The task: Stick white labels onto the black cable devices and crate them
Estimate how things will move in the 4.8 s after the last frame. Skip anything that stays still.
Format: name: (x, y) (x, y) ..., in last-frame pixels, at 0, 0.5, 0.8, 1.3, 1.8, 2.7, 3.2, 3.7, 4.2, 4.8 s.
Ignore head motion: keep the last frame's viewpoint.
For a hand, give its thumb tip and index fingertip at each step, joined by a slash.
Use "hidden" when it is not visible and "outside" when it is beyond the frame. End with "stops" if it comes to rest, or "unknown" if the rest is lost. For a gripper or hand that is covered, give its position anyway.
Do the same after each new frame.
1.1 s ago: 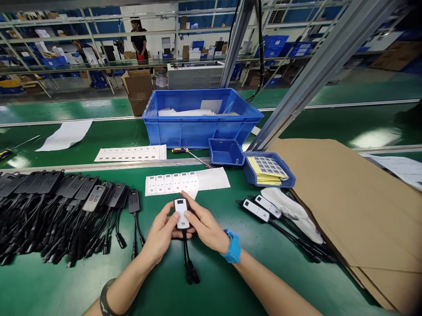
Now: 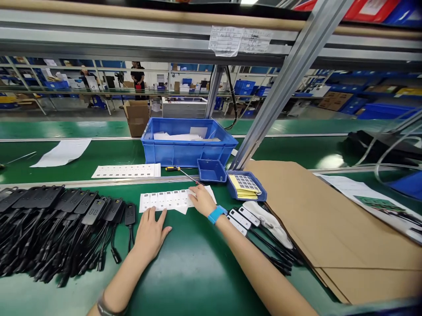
black cable device: (130, 214) (135, 212) (139, 211) (175, 220) (184, 225) (185, 225) (177, 222) (175, 222) stops
white label: (191, 192) (196, 190) (191, 203) (187, 220) (185, 225) (186, 225) (177, 222) stops
left hand: (168, 225)/(166, 209) (145, 217)/(141, 204) (141, 216)/(136, 201) (180, 228)/(176, 220) (188, 235)/(182, 223) (188, 236)/(182, 225) (174, 219)/(176, 221) (176, 221)/(174, 219) (180, 227)/(175, 220) (181, 228)/(175, 220)
right hand: (193, 194)/(188, 192) (206, 190)/(204, 190) (198, 202)/(199, 204) (189, 211)/(192, 212) (185, 215)/(187, 216) (186, 215)/(187, 207) (172, 240)/(174, 206) (178, 221)/(174, 205) stops

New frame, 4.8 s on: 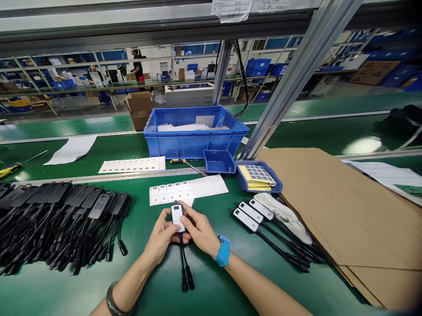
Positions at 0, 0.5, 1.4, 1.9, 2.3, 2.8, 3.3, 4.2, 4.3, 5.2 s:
black cable device: (178, 219) (177, 218) (261, 208) stops
black cable device: (125, 205) (125, 205) (125, 205) (125, 205) (109, 207) (158, 210) (184, 222) (190, 224) (191, 223) (180, 218)
white label: (178, 219) (177, 218) (261, 207) stops
white label: (185, 190) (185, 190) (191, 184) (194, 180) (187, 198) (188, 206) (190, 219) (191, 221) (191, 220) (180, 217)
white label backing sheet: (189, 190) (189, 190) (184, 195) (177, 195) (181, 191) stops
left hand: (184, 222)/(179, 214) (183, 222)/(178, 214) (170, 215)/(168, 201) (160, 213)/(157, 198) (102, 210)/(90, 205) (166, 211)/(160, 207) (191, 231)/(185, 213) (194, 233)/(190, 215) (194, 233)/(190, 216) (182, 216)/(180, 210)
right hand: (182, 217)/(177, 201) (182, 217)/(177, 201) (217, 194)/(208, 186) (203, 181)/(200, 182) (199, 198)/(198, 197) (201, 200)/(199, 203) (192, 206)/(194, 211) (192, 209)/(193, 213) (192, 210)/(193, 213) (184, 217)/(178, 201)

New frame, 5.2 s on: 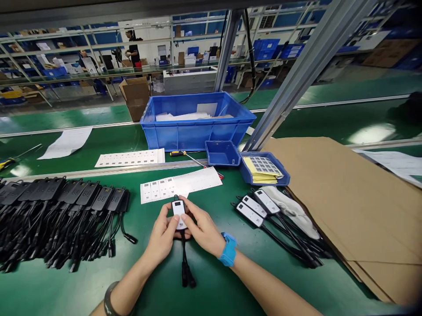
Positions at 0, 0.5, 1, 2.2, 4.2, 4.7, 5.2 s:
black cable device: (179, 214) (210, 194) (258, 204) stops
black cable device: (117, 199) (117, 199) (117, 199) (145, 196) (181, 213) (198, 202) (215, 190)
white label: (179, 214) (210, 194) (258, 204) stops
white label: (171, 187) (171, 187) (171, 187) (189, 199) (182, 213) (199, 200) (214, 189)
left hand: (182, 213)/(180, 206) (174, 211)/(174, 197) (168, 211)/(165, 197) (149, 203)/(142, 189) (182, 217)/(177, 206) unknown
right hand: (184, 214)/(178, 196) (215, 206)/(209, 185) (184, 183)/(181, 178) (201, 195)/(201, 198) (180, 212)/(187, 193) unknown

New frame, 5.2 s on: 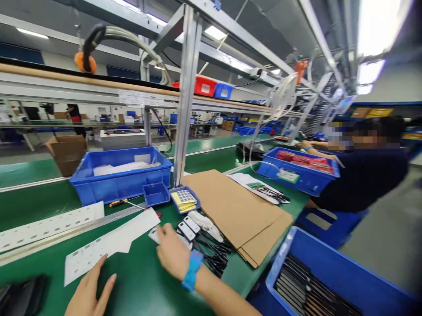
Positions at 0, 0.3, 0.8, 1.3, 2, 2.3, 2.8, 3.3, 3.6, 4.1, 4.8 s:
black cable device: (156, 235) (184, 243) (185, 250) stops
black cable device: hidden hidden outside outside (68, 281) (106, 273) (125, 276) (131, 278) (132, 278) (131, 278) (119, 279)
white label: (156, 234) (167, 240) (185, 249) stops
white label: hidden hidden (95, 262) (95, 262) (123, 260) (127, 255) (133, 266) (131, 278) (132, 278) (131, 278) (119, 279)
left hand: (112, 275)/(108, 257) (99, 289)/(93, 272) (100, 295)/(93, 277) (102, 294)/(95, 277) (66, 291)/(57, 272) (107, 276)/(112, 273) (128, 291)/(127, 270) (133, 289)/(133, 273) (133, 288)/(133, 272) (133, 285)/(133, 273) (114, 274)/(122, 269)
right hand: (163, 250)/(157, 230) (189, 232)/(182, 219) (104, 248)/(97, 253) (102, 248)/(99, 254) (131, 253)/(133, 251) (136, 248)/(137, 249) (136, 249)/(138, 254) (130, 262)/(132, 264) (132, 261)/(133, 266) (132, 261)/(128, 257) (116, 295)/(117, 254)

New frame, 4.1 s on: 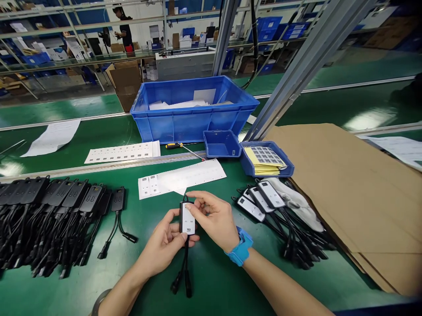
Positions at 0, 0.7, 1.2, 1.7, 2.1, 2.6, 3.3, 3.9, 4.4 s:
black cable device: (187, 219) (175, 214) (180, 207) (240, 194) stops
black cable device: (118, 199) (118, 199) (118, 199) (118, 199) (118, 199) (121, 199) (166, 203) (180, 223) (184, 218)
white label: (188, 219) (175, 214) (180, 206) (217, 200) (242, 196) stops
white label: (153, 185) (153, 185) (153, 185) (153, 185) (153, 185) (172, 191) (189, 202) (172, 246) (198, 209)
left hand: (192, 229)/(189, 214) (172, 211)/(178, 206) (164, 207)/(175, 196) (164, 212)/(161, 197) (151, 212)/(154, 195) (113, 210)/(115, 196) (167, 213)/(168, 207) (190, 233)/(183, 211) (186, 228)/(184, 212)
right hand: (189, 205)/(185, 199) (173, 227)/(173, 192) (181, 216)/(177, 185) (251, 202)/(238, 186) (155, 182)/(151, 182) (176, 192)/(173, 194) (194, 195)/(193, 197) (192, 219)/(180, 220) (198, 194)/(199, 197)

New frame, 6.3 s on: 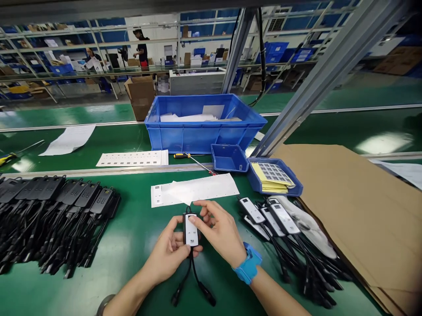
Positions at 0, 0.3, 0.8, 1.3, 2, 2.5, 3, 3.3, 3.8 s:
black cable device: (191, 229) (185, 225) (179, 227) (214, 200) (265, 208) stops
black cable device: (113, 203) (113, 203) (113, 203) (113, 203) (113, 203) (113, 203) (116, 196) (139, 199) (181, 220)
white label: (191, 229) (185, 225) (179, 227) (214, 200) (265, 207) stops
white label: (157, 196) (157, 196) (157, 196) (157, 196) (156, 194) (163, 191) (184, 203) (191, 208) (197, 213)
white label backing sheet: (194, 190) (194, 190) (194, 190) (194, 190) (191, 192) (190, 199) (183, 198) stops
left hand: (198, 244)/(191, 223) (181, 225)/(187, 219) (179, 228)/(180, 213) (177, 222)/(178, 206) (140, 216)/(149, 201) (134, 218)/(141, 196) (102, 211)/(104, 198) (143, 206)/(138, 198) (188, 235)/(182, 210)
right hand: (194, 215)/(193, 205) (179, 235)/(180, 206) (183, 224)/(178, 206) (219, 215)/(211, 193) (159, 193)/(153, 192) (167, 197)/(165, 200) (193, 211)/(193, 208) (202, 207)/(200, 207) (208, 205)/(208, 210)

